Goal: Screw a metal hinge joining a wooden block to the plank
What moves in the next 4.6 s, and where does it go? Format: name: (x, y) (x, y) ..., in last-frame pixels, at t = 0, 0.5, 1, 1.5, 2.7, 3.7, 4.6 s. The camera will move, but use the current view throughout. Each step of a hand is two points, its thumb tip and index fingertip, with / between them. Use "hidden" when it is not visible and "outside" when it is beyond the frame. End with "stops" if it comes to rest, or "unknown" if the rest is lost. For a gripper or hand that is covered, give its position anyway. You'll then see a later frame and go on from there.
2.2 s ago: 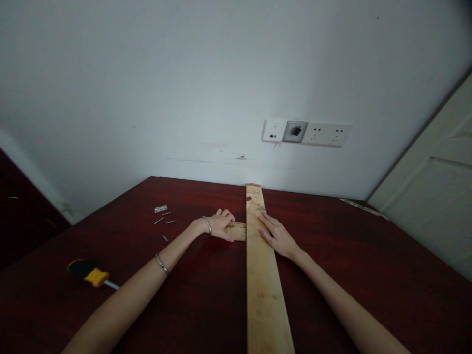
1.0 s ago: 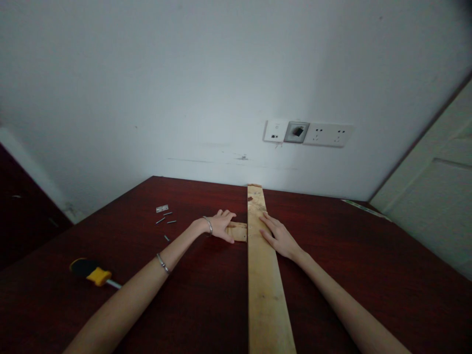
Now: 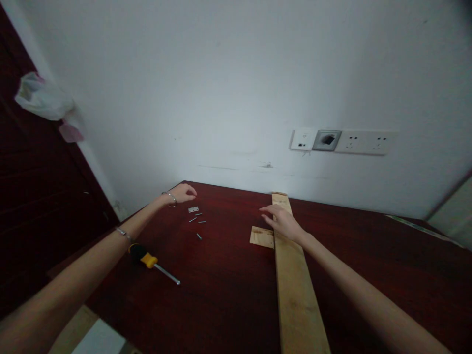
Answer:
small metal hinge: (193, 209) (193, 209) (188, 212) (190, 213) (247, 189) (280, 189) (284, 191)
left hand: (194, 198)/(196, 198) (146, 207)/(147, 209) (139, 212)/(142, 213) (143, 214)/(147, 214) (227, 153)/(226, 155) (278, 189)/(279, 191) (284, 192)/(283, 192)
right hand: (263, 216)/(258, 212) (193, 210)/(198, 207) (187, 210)/(193, 203) (190, 210)/(195, 203) (248, 199)/(251, 167) (284, 199)/(287, 165) (293, 196)/(288, 190)

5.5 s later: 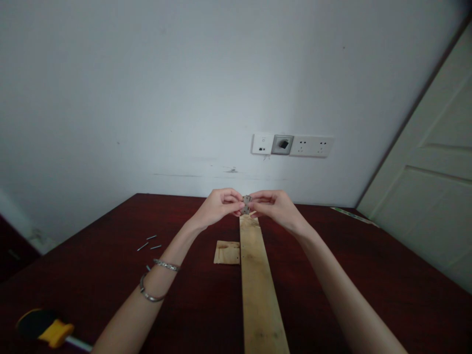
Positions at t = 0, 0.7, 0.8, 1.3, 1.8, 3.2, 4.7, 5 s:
right hand: (247, 206)/(244, 203) (246, 200)/(246, 198) (246, 204)/(245, 192) (244, 218)/(241, 197) (244, 211)/(242, 198) (245, 211)/(237, 195) (247, 212)/(240, 192) (244, 213)/(240, 191)

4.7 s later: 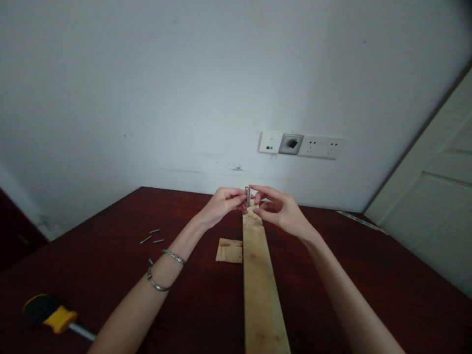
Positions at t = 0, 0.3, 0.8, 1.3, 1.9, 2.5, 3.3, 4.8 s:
left hand: (250, 198)/(254, 202) (252, 202)/(258, 201) (249, 197)/(250, 200) (248, 202)/(250, 202) (248, 201)/(249, 202) (253, 205)/(250, 202) (255, 215)/(253, 212) (254, 212)/(249, 211)
right hand: (254, 211)/(247, 189) (250, 211)/(247, 189) (253, 210)/(248, 191) (252, 209)/(248, 190) (253, 205)/(248, 193) (254, 205)/(253, 196) (251, 207)/(252, 201) (250, 212)/(246, 198)

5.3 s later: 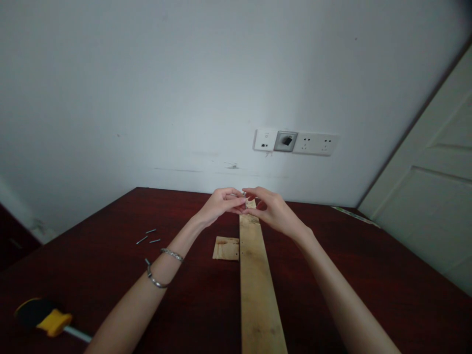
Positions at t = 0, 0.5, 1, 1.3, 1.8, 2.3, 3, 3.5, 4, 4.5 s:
small metal hinge: (244, 199) (244, 201) (244, 202) (244, 203) (244, 203) (244, 204) (247, 205) (243, 218) (239, 246) (240, 249)
left hand: (247, 201)/(245, 201) (249, 204)/(247, 204) (247, 205)/(247, 207) (245, 205)/(247, 207) (243, 206)/(245, 208) (244, 209)/(243, 210) (243, 219)/(247, 195) (241, 230)/(246, 217) (238, 256)/(237, 246) (239, 259)/(240, 248)
right hand: (245, 210)/(240, 193) (244, 212)/(239, 196) (244, 214)/(239, 198) (245, 214)/(242, 198) (249, 211)/(245, 197) (250, 214)/(241, 199) (248, 215)/(245, 200) (246, 227)/(242, 213) (243, 254)/(241, 241) (245, 257)/(243, 242)

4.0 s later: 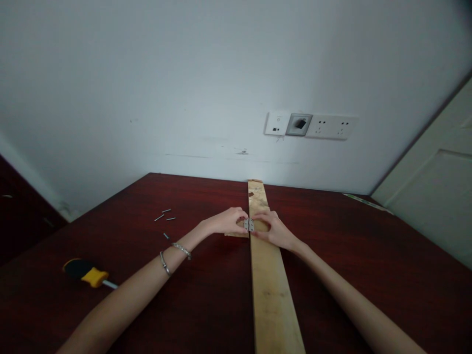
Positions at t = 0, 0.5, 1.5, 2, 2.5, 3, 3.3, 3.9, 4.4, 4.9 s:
left hand: (248, 233)/(247, 225) (249, 236)/(249, 227) (249, 237)/(250, 228) (248, 237)/(249, 228) (247, 237)/(250, 227) (246, 238)/(248, 224) (241, 241)/(244, 224) stops

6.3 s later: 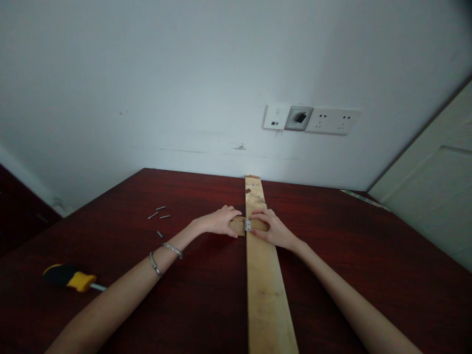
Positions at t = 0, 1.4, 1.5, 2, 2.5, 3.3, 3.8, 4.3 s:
metal screw: (153, 215) (153, 215) (153, 215) (154, 217) (155, 214) (214, 185) (254, 199) (251, 202)
left hand: (236, 239)/(243, 217) (157, 198)/(160, 198) (148, 205)/(151, 207) (150, 217)/(150, 218) (150, 217)/(150, 219) (210, 191)/(212, 192) (253, 206)/(253, 206) (253, 207)/(252, 208)
right hand: (251, 231)/(249, 220) (266, 213)/(263, 214) (266, 213)/(263, 215) (269, 213)/(266, 215) (268, 214)/(265, 216) (268, 210)/(265, 212) (260, 199)/(256, 200) (255, 203)/(253, 203)

